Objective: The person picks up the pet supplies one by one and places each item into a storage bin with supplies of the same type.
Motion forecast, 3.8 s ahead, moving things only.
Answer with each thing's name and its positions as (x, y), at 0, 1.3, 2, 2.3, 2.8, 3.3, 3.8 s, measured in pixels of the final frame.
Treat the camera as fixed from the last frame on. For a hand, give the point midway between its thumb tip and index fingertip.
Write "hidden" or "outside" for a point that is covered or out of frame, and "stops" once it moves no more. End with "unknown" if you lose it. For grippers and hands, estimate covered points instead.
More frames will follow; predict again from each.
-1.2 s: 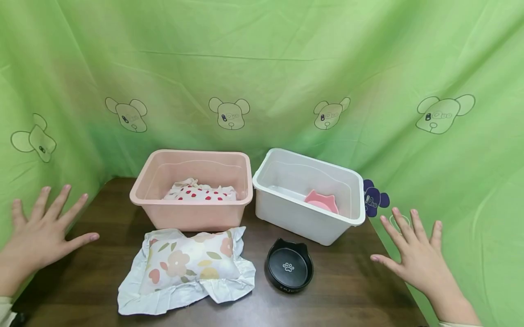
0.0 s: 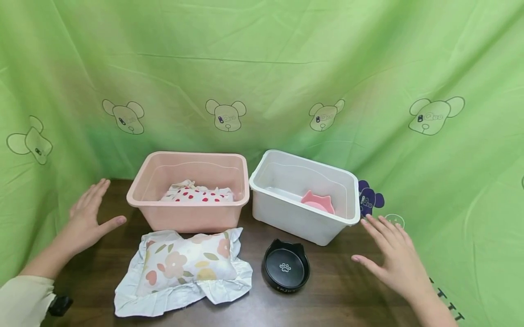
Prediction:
left hand: (130, 199) (151, 189) (154, 190) stops
right hand: (371, 239) (347, 249) (331, 248) (326, 247) (317, 246) (311, 247) (312, 248)

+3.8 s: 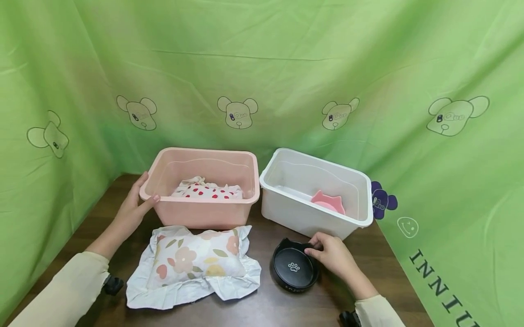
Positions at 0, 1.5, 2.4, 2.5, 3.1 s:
black cat-ear pet bowl: (294, 266) (298, 261) (297, 228) (298, 225) (298, 192)
right hand: (322, 249) (313, 241) (315, 205) (315, 202) (315, 167)

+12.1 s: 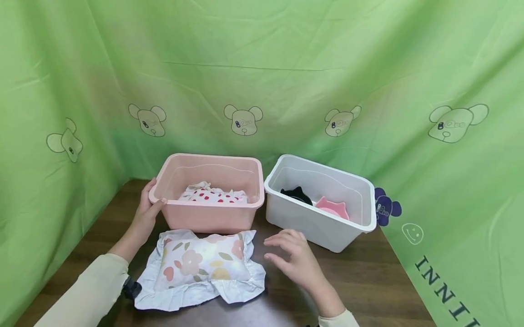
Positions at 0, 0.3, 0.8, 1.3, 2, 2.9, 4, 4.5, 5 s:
floral ruffled pillow: (201, 263) (201, 263) (201, 263) (202, 263) (201, 264) (212, 261) (220, 233) (223, 201) (225, 178)
right hand: (279, 250) (267, 259) (255, 270) (253, 267) (253, 262) (272, 256) (292, 224) (294, 195) (293, 174)

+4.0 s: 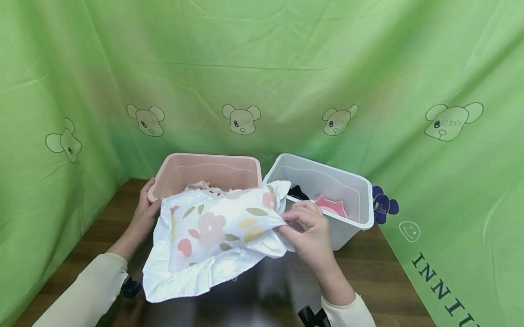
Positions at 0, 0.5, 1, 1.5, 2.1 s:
floral ruffled pillow: (219, 232) (222, 201) (224, 178) (223, 165) (218, 164)
right hand: (290, 223) (292, 194) (291, 173) (283, 157) (269, 148)

